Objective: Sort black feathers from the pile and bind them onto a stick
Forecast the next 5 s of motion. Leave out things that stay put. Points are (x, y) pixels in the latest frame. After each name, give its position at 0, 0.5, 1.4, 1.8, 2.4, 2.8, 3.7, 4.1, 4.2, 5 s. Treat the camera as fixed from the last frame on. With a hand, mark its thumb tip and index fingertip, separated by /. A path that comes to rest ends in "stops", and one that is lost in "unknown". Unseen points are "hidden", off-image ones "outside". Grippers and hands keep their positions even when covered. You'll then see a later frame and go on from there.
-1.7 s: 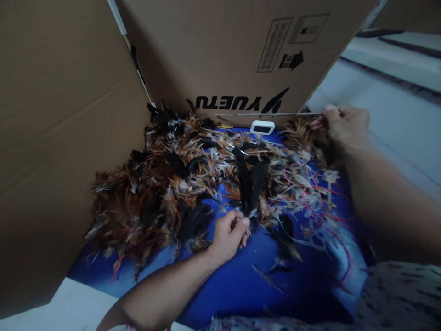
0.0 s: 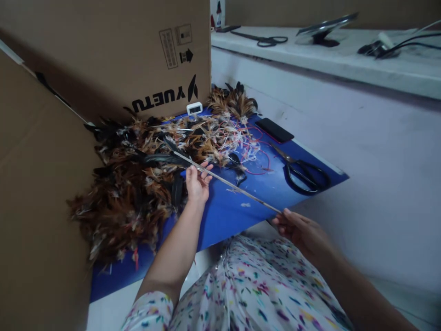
thin wooden stick: (231, 185) (239, 201) (236, 195) (238, 197) (236, 195) (235, 192) (230, 199) (230, 209) (229, 211) (217, 218)
bunch of black feathers: (169, 156) (173, 155) (178, 156) (176, 155) (182, 153) (182, 152) (177, 155) (180, 153) (178, 152) (179, 148)
left hand: (193, 163)/(196, 166) (195, 164)/(198, 172) (199, 166)/(200, 171) (196, 166)/(198, 170) (199, 165)/(203, 166) (202, 165)/(205, 165) (198, 167)/(201, 170) (198, 166)/(201, 169) (195, 166)/(199, 169) (191, 162)/(194, 164)
right hand: (282, 209)/(279, 218) (278, 225)/(282, 239) (265, 221)/(260, 223) (269, 222)/(263, 226) (268, 219)/(261, 225) (266, 217)/(256, 222) (257, 224)/(252, 230) (252, 208)/(248, 211) (235, 195)/(233, 196) (202, 168)/(201, 169)

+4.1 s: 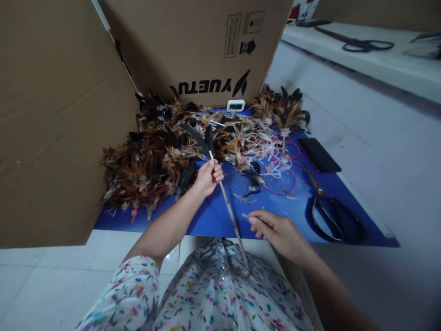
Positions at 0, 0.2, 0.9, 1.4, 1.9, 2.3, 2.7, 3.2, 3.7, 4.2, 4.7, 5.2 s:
thin wooden stick: (229, 211) (227, 212) (214, 213) (218, 224) (222, 235) (218, 226) (215, 220) (214, 218) (214, 217) (214, 221) stops
bunch of black feathers: (203, 140) (201, 139) (203, 135) (211, 141) (219, 147) (215, 153) (214, 140) (216, 139) (218, 138) (218, 138) (220, 139) (226, 137)
black feather with white fluffy base: (186, 177) (186, 177) (186, 177) (183, 189) (190, 171) (197, 151) (236, 128) (228, 140) (232, 135) (228, 139) hidden hidden
right hand: (251, 219)/(246, 220) (239, 199)/(237, 200) (218, 162)/(217, 163) (186, 183)/(182, 187) (180, 182)/(179, 183) (190, 145)/(193, 147) (237, 127)/(233, 128) (234, 145)/(226, 142) (225, 147)/(227, 145) (220, 155)/(221, 153) (220, 155)/(224, 150) (217, 151)/(222, 162)

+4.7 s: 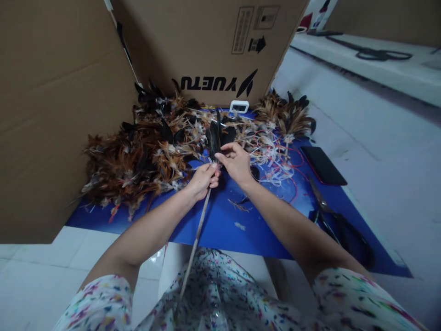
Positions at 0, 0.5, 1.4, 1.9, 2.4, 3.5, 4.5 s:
bunch of black feathers: (218, 137) (224, 135) (221, 140) (210, 151) (211, 143) (211, 142) (225, 143)
long black feather: hidden hidden hidden (163, 131) hidden (228, 110) (234, 134)
left hand: (218, 163)/(217, 168) (223, 162)/(223, 168) (222, 164)/(218, 174) (222, 171)/(218, 176) (224, 166)/(223, 174) (215, 162)/(217, 167) (220, 165)/(227, 172)
right hand: (216, 155)/(221, 150) (213, 149)/(217, 162) (213, 155)/(219, 166) (182, 143)/(183, 145) unknown

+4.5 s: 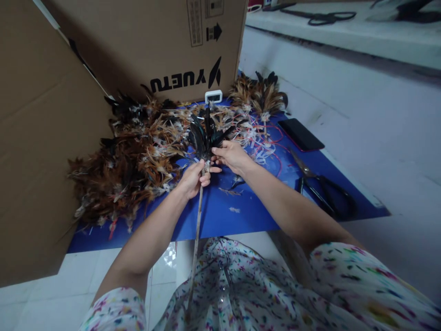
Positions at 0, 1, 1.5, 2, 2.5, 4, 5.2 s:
bunch of black feathers: (203, 137) (205, 131) (200, 127) (203, 122) (204, 121) (196, 127) (178, 143)
left hand: (205, 159)/(213, 164) (211, 155)/(205, 167) (208, 156)/(206, 167) (199, 157)/(204, 163) (202, 159)/(204, 166) (197, 157)/(197, 159) (184, 152)/(184, 157)
right hand: (212, 150)/(216, 150) (196, 151)/(204, 159) (192, 143)/(193, 151) (193, 139)/(196, 149) (192, 138)/(196, 151) (189, 150)/(192, 160) (158, 127)/(156, 128)

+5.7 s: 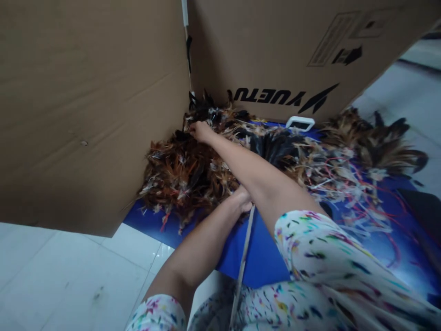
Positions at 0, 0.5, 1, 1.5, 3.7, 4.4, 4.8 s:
thin wooden stick: (251, 260) (248, 257) (245, 254) (244, 264) (243, 264) (240, 267) (240, 268)
bunch of black feathers: (262, 160) (263, 156) (265, 153) (272, 153) (298, 164) (297, 164) (302, 161)
black and brown feather tuft: (204, 107) (200, 105) (256, 77) (328, 142) (311, 190) (328, 184) (333, 176)
right hand: (192, 134)/(189, 133) (196, 118)/(200, 121) (248, 80)/(242, 89) (312, 141)/(318, 148) (304, 191)/(310, 190) (324, 183)/(329, 178) (326, 174)/(339, 169)

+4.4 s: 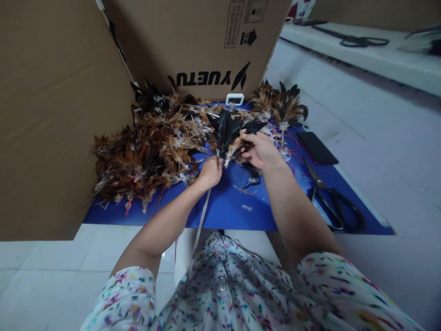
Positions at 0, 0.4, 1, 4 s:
black and brown feather tuft: (243, 137) (244, 131) (253, 127) hidden

